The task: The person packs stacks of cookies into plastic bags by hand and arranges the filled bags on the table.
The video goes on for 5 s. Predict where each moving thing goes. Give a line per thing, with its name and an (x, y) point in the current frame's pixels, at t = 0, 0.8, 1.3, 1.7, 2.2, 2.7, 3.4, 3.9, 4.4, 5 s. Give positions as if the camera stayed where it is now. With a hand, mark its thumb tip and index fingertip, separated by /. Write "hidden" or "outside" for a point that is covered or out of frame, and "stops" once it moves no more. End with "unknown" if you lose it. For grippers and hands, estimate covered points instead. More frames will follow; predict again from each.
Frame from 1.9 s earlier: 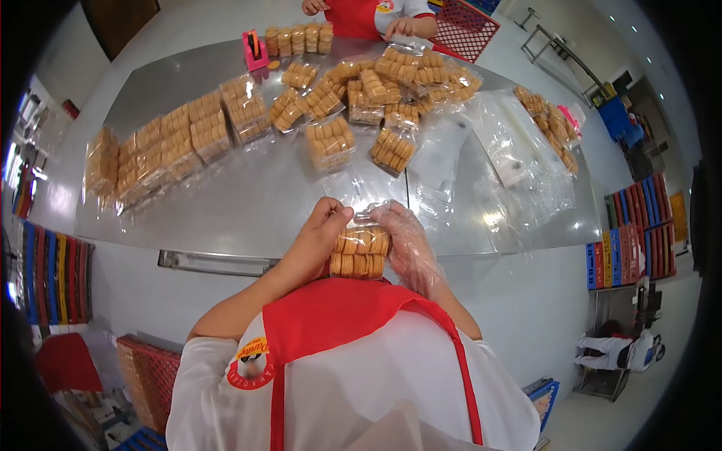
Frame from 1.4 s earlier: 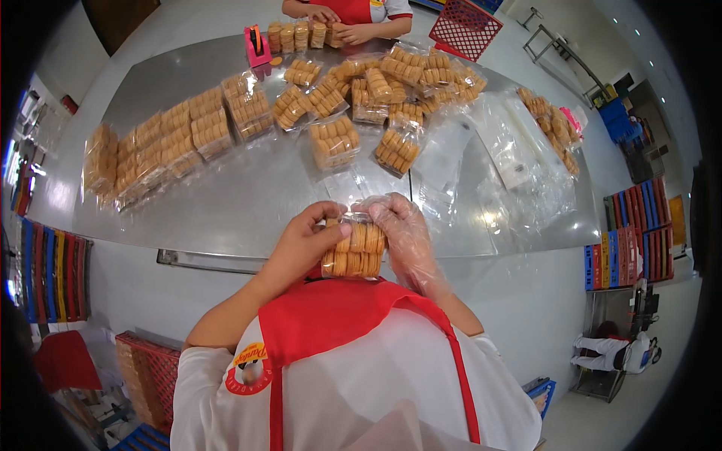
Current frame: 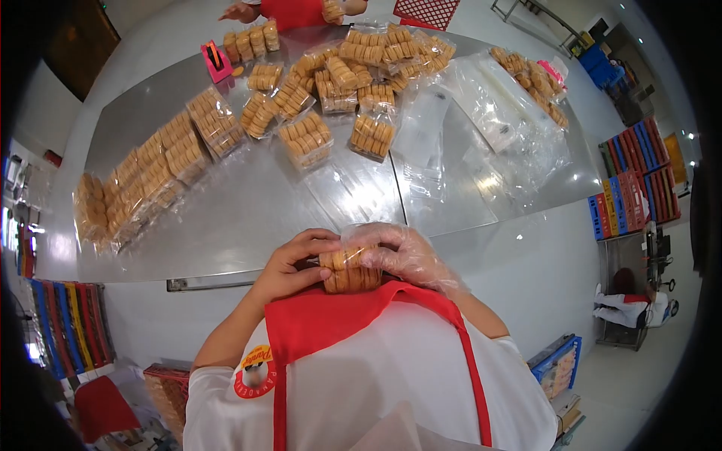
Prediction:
small clear pack of cookies: (350, 269) (358, 258) (419, 248) (427, 223) (426, 194) (390, 196) (361, 187) (314, 176) stops
large clear bag of cookie packs: (312, 152) (312, 152) (312, 152) (318, 155) (340, 172) (338, 182) (349, 180) (313, 160) (306, 163) (311, 154)
left hand: (328, 276)/(338, 247) (366, 232)/(369, 232) (374, 230)/(372, 221) (356, 221)/(356, 214) (389, 192)/(412, 161) (405, 238)/(413, 202) (417, 245)/(432, 213) (350, 226)/(338, 213) (324, 213)/(325, 199) (327, 142)/(310, 122)
right hand: (363, 257)/(351, 245) (358, 275)/(368, 214) (432, 254)/(420, 231) (441, 235)/(433, 205) (432, 218)/(442, 174) (391, 231)/(392, 201) (360, 212)/(354, 191) (310, 193)/(297, 170) (323, 223)/(315, 202) (348, 226)/(352, 223)

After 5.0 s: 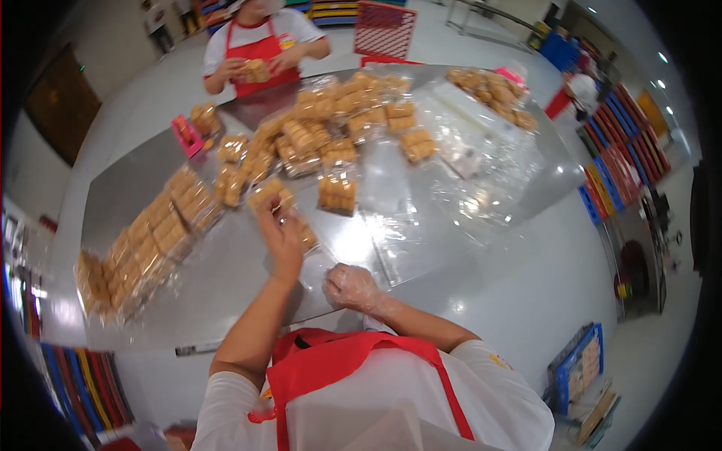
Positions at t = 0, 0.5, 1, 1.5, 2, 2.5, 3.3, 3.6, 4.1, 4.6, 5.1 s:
small clear pack of cookies: (336, 194) (359, 196) (364, 286) (340, 303) (347, 313) (351, 317) (352, 324) (350, 318) (360, 292) (388, 300) (371, 290)
left hand: (291, 212)/(273, 195) (350, 189)/(350, 186) (355, 256)/(353, 254) (315, 272)/(316, 276) (334, 280)/(334, 278) (334, 294)/(341, 286) (331, 320)/(340, 308) (330, 306)/(339, 297) (344, 277)/(350, 272) (330, 291)/(328, 279) (319, 279)/(330, 260)
right hand: (328, 284)/(331, 280) (365, 257)/(372, 246) (375, 251)/(366, 252) (344, 268)/(347, 273) (350, 281)/(349, 284) (358, 286)/(358, 291) (368, 308)/(355, 303) (358, 313)/(348, 296) (348, 316)/(354, 264) (397, 301)/(381, 281) (380, 294)/(364, 263)

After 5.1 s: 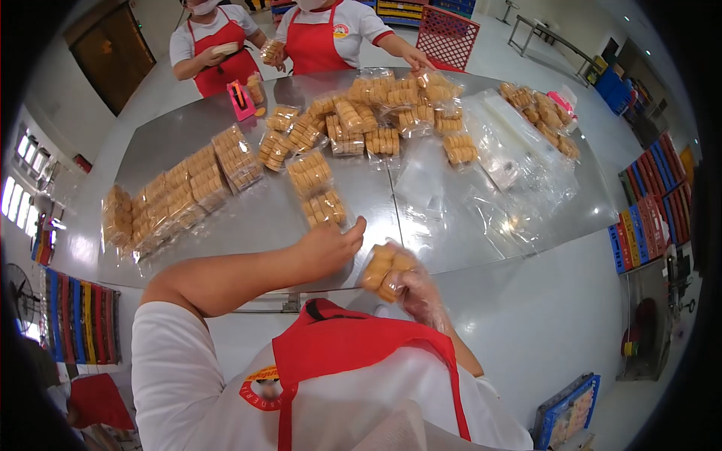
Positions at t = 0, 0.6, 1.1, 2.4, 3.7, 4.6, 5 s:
small clear pack of cookies: (324, 210) (335, 208) (353, 226) (314, 208) (188, 195) hidden hidden
small clear pack of cookies: (388, 273) (378, 250) (369, 240) (320, 217) (167, 225) hidden hidden
large clear bag of cookie packs: (318, 194) (326, 195) (346, 216) (304, 202) (164, 198) (132, 199) (132, 199)
large clear plastic bag: hidden hidden hidden hidden hidden (404, 173) (430, 190)
left hand: (340, 251)/(355, 235) (353, 252)/(380, 222) (382, 280)/(395, 256) (292, 210)/(272, 199) (138, 211)/(153, 203) (330, 191)/(337, 176) (418, 206)/(415, 197)
right hand: (395, 275)/(388, 244) (383, 240)/(371, 223) (394, 245)/(381, 236) (323, 247)/(317, 243) (187, 287)/(189, 281) (304, 282)/(308, 281) (399, 279)/(395, 283)

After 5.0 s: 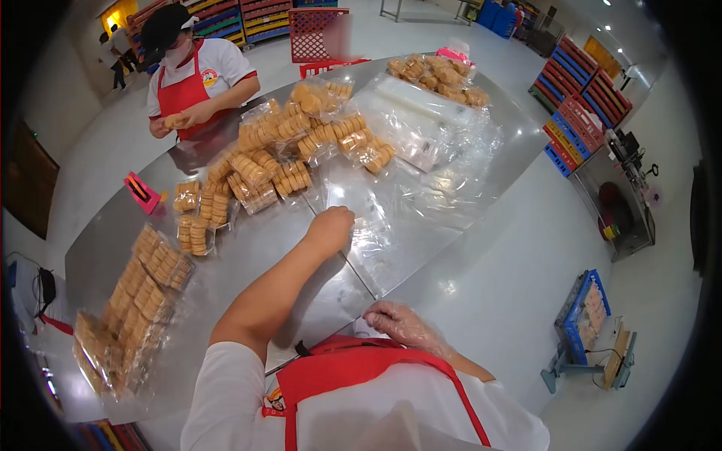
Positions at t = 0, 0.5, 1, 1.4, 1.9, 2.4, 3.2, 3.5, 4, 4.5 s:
large clear plastic bag: (359, 214) (317, 303) (248, 356) (252, 355) (259, 365) (266, 367) (285, 351) (280, 326) (284, 277) (290, 309)
left hand: (353, 231)/(346, 223) (322, 306)/(310, 304) (213, 304)/(231, 319) (229, 334)/(246, 335) (240, 347)/(258, 340) (249, 353)/(260, 351) (256, 328)/(258, 332) (239, 333)/(242, 301) (334, 328)/(345, 290) (212, 284)/(214, 282)
right hand: (370, 317)/(368, 319) (325, 299)/(332, 264) (248, 342)/(254, 334) (254, 315)/(250, 313) (255, 321)/(252, 321) (257, 326)/(256, 327) (272, 319)/(278, 323) (299, 281)/(305, 277) (250, 270)/(241, 242) (256, 342)/(220, 286)

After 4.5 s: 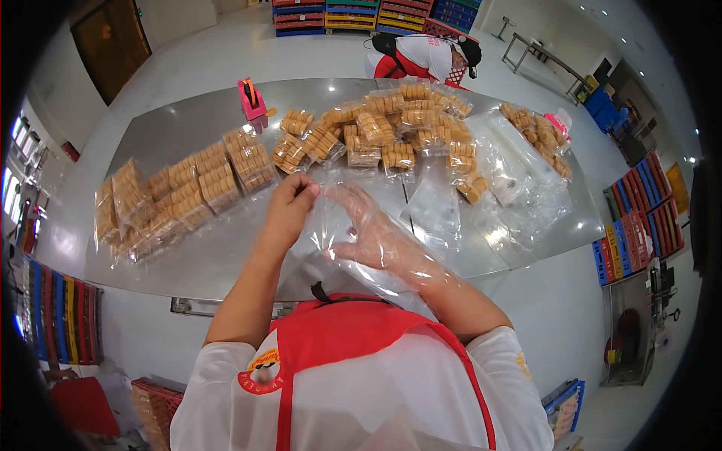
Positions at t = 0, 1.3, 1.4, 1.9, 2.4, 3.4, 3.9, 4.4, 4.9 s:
large clear plastic bag: (372, 242) (343, 216) stops
small clear pack of cookies: (375, 129) (375, 129) (375, 129) (372, 127) (372, 155) (332, 272) (333, 264) (341, 267) (337, 273)
left hand: (315, 188)/(315, 189) (270, 230)/(268, 221) (279, 254)/(280, 247) (288, 267)/(292, 261) (339, 236)/(326, 212) (319, 254)/(306, 244) (318, 252)/(319, 244) (323, 250)/(322, 245) (324, 244)/(327, 238)
right hand: (331, 253)/(330, 189) (416, 184)/(416, 168) (382, 164)/(384, 137) (365, 134)/(365, 112) (398, 156)/(395, 136) (345, 248)/(342, 247) (347, 244)/(344, 240) (352, 243)/(351, 243) (351, 244)/(354, 244)

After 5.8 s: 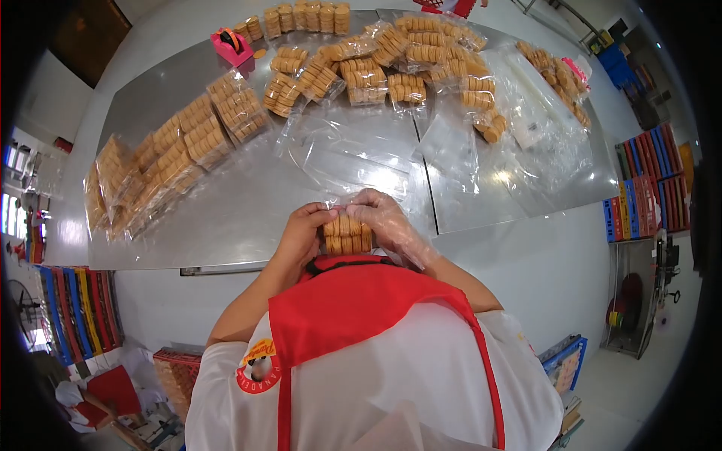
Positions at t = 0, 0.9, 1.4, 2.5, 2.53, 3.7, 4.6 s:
large clear plastic bag: (344, 158) (344, 158) (344, 158) (368, 170) (365, 166) (400, 133) (358, 180)
small clear pack of cookies: (346, 233) (353, 231) (400, 220) (463, 183) (457, 183) (404, 86) (335, 154)
left hand: (333, 212)/(335, 210) (334, 232)/(340, 217) (413, 193)/(417, 183) (406, 172)/(418, 138) (405, 174)/(419, 137) (391, 137)/(319, 77) (360, 210)/(366, 209)
right hand: (350, 207)/(350, 208) (363, 218)/(352, 213) (385, 238)/(423, 166) (459, 201)/(473, 153) (448, 202)/(466, 154) (382, 105)/(416, 59) (329, 165)/(315, 144)

